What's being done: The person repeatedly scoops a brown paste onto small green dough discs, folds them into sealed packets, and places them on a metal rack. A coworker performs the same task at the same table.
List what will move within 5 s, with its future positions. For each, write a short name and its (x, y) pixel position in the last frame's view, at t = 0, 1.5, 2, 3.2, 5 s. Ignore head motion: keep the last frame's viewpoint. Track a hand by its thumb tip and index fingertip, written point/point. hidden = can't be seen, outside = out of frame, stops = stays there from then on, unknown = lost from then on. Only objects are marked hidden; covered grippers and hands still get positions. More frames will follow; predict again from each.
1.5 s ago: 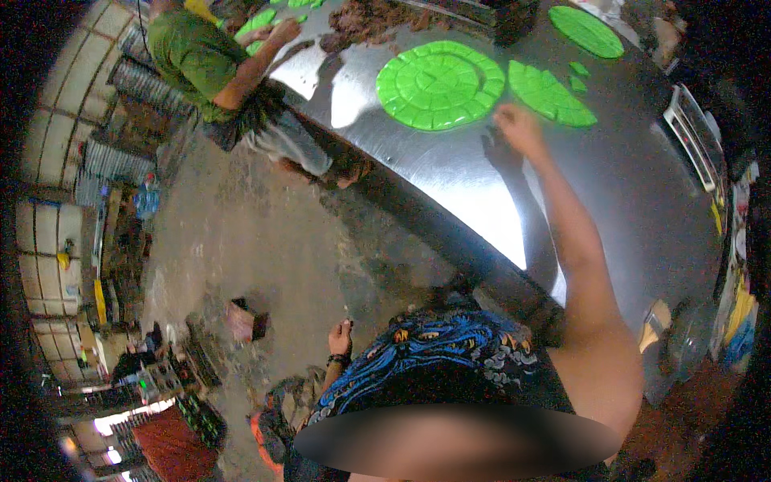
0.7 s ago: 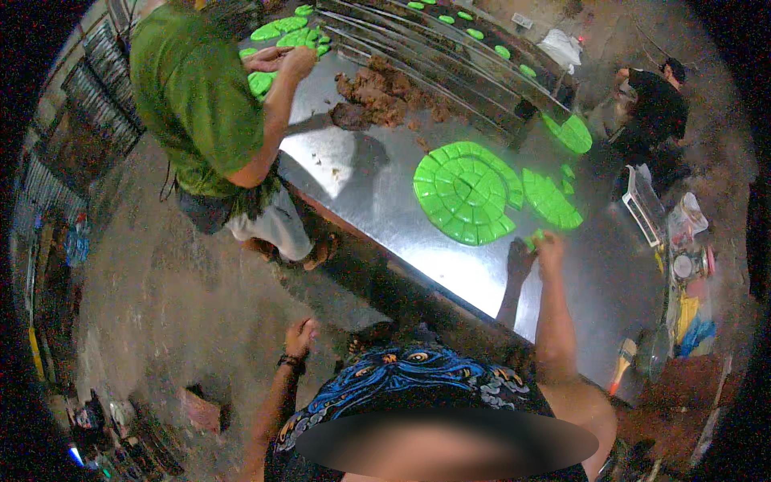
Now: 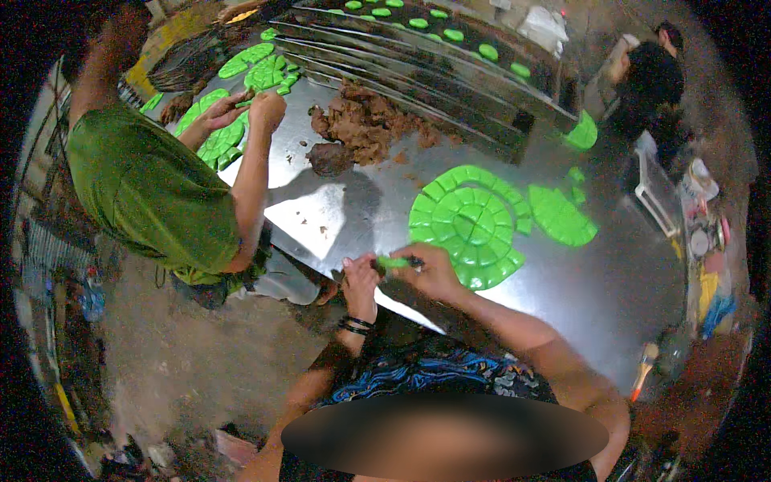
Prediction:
small green dough piece: (390, 261) (312, 300) (326, 281) (322, 278) (320, 307)
mound of brown paste: (365, 123) (359, 123) (360, 121) (378, 142) (378, 142)
left hand: (350, 261)/(370, 262) (305, 291)/(312, 294) (310, 275)/(317, 279) (307, 267)/(313, 273) (307, 294)/(316, 292)
right hand: (394, 274)/(393, 257) (378, 124)/(399, 116) (343, 94)/(349, 85) (343, 106)/(356, 105) (418, 117)/(424, 102)

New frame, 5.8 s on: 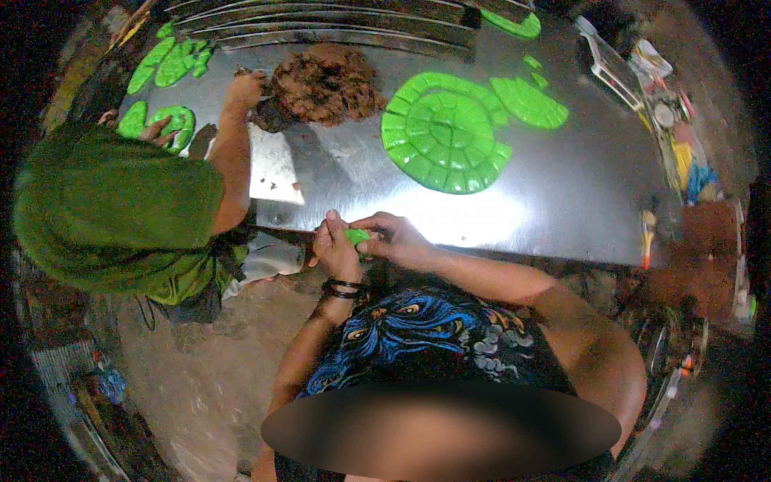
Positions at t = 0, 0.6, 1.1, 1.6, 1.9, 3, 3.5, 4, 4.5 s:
small green dough piece: (357, 235) (372, 193) (358, 172) (347, 157) (359, 159) (386, 202) (383, 202) (387, 203) (390, 220)
left hand: (334, 213)/(347, 225) (375, 199)/(368, 199) (357, 168)/(353, 164) (338, 152)/(348, 150) (348, 144)/(354, 141) (393, 207)/(382, 196) (382, 213)/(376, 201) (389, 209)/(384, 207) (305, 281)/(311, 275)
right hand: (365, 240)/(359, 227) (381, 112)/(385, 100) (377, 110)/(382, 106) (375, 103)/(375, 99) (361, 155)/(353, 147) (396, 200)/(395, 194) (387, 204)/(379, 199) (393, 202)/(391, 199) (353, 182)/(359, 149)

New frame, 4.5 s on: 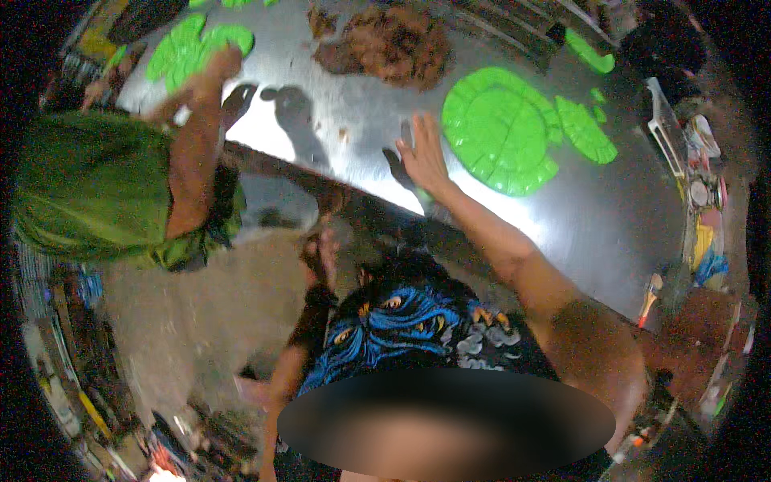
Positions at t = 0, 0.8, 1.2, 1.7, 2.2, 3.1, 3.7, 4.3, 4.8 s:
small green dough piece: (423, 195) (547, 87) stops
small green dough piece: hidden (550, 136) (509, 144) (404, 160) (390, 166) (396, 161) (417, 177) (420, 187) (413, 181)
left hand: (316, 232)/(323, 228) (455, 173)/(451, 155) (449, 141)/(448, 144) (389, 163)/(378, 155) (380, 155)/(391, 153) (389, 152)/(396, 144) (401, 148)/(430, 159) (409, 195)/(416, 186) (413, 185)/(411, 173)
right hand: (399, 146)/(414, 117) (555, 124)/(561, 124) (501, 150)/(510, 143) (422, 191)/(417, 180) (429, 88)/(424, 85) (413, 149)/(412, 146) (433, 187)/(429, 176) (420, 193)/(417, 178) (424, 178)/(425, 170)

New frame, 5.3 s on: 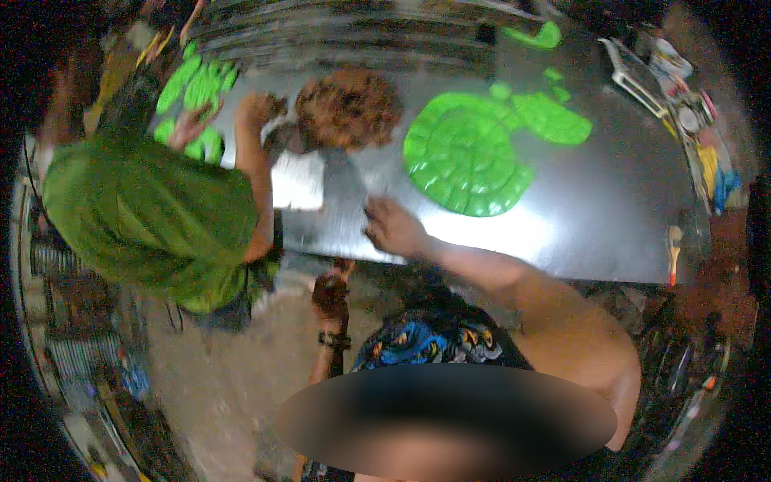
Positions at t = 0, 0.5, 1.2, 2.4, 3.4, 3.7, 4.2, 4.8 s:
small green dough piece: (448, 141) (490, 61) (477, 86) stops
small green dough piece: hidden hidden hidden (409, 198) (406, 223) (402, 236) (386, 246) (387, 287)
left hand: (344, 279)/(340, 273) (422, 208)/(421, 194) (416, 195)/(411, 188) (400, 187)/(397, 180) (382, 231)/(369, 219) (398, 241)/(390, 235) (396, 250)/(394, 241) (380, 279)/(389, 270)
right hand: (371, 233)/(368, 213) (487, 78)/(491, 68) (480, 160)/(489, 149) (437, 200)/(434, 177) (418, 243)/(415, 234) (478, 95)/(490, 88) (473, 94)/(482, 82) (435, 127)/(433, 119)

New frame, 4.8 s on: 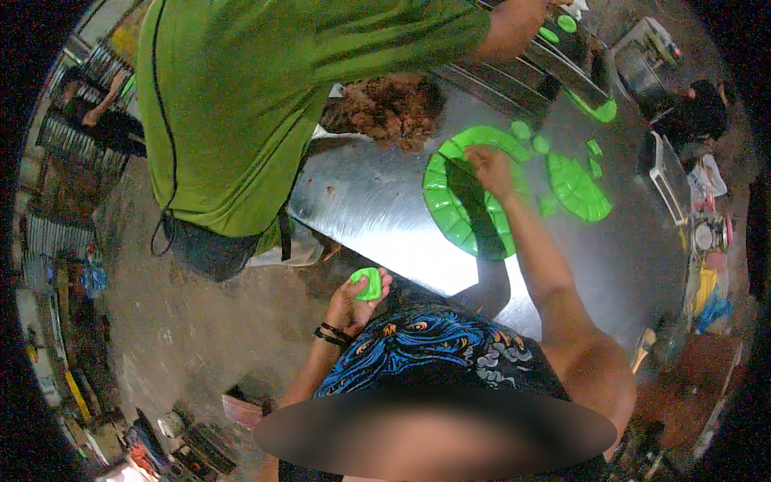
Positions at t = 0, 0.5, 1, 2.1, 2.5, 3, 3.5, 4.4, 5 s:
small green dough piece: (366, 284) (356, 290) (401, 200) (406, 244) (402, 262) (404, 240) (461, 180) (567, 65) (566, 63)
left hand: (363, 275)/(374, 270) (352, 280)/(363, 274) (381, 199)/(390, 197) (408, 243)/(404, 226) (394, 261)/(397, 260) (388, 243)/(385, 241) (316, 254)/(322, 260) (366, 232)/(366, 223) (81, 113)/(84, 104)
right hand: (469, 153)/(469, 145) (415, 154)/(416, 148) (407, 209)/(397, 187) (413, 251)/(411, 244) (400, 255)/(399, 243) (399, 228)/(399, 221) (382, 246)/(387, 241) (565, 37)/(569, 24) (616, 103)/(637, 84)

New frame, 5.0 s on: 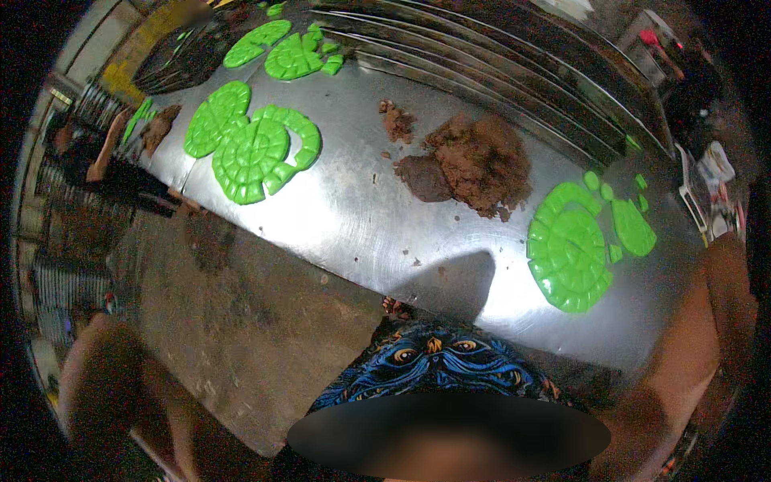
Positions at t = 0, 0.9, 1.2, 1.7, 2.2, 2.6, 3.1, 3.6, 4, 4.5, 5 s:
small green dough piece: (607, 192) (607, 192) (607, 192) (607, 192) (607, 192) (607, 192) (607, 192) (620, 193) (617, 86) (607, 93) (607, 93)
small green dough piece: (592, 181) (592, 181) (592, 181) (592, 181) (592, 181) (592, 181) (592, 181) (596, 186) (590, 59) (580, 70) (583, 70)
dark metal baking tray: (542, 60) (542, 60) (527, 43) (532, 42) (512, 42) (531, 35) (554, 42) stops
left hand: (74, 217)/(76, 197) outside (361, 2)/outside (335, 14)/outside (347, 24)/(330, 11) (340, 34)/(329, 17) (548, 169)/(546, 166) (595, 193)/(590, 181) (591, 65)/(584, 52) (586, 86)/(571, 78) (558, 259)/(553, 259)
right hand: (720, 246)/(729, 222) (680, 73)/(689, 49) (525, 61)/(546, 58) (493, 48)/(514, 50) (512, 71)/(530, 63) (526, 72)/(545, 61) (605, 190)/(609, 195) (616, 193)/(626, 185) (617, 89)/(617, 83) (624, 92)/(621, 87) (605, 263)/(613, 254)

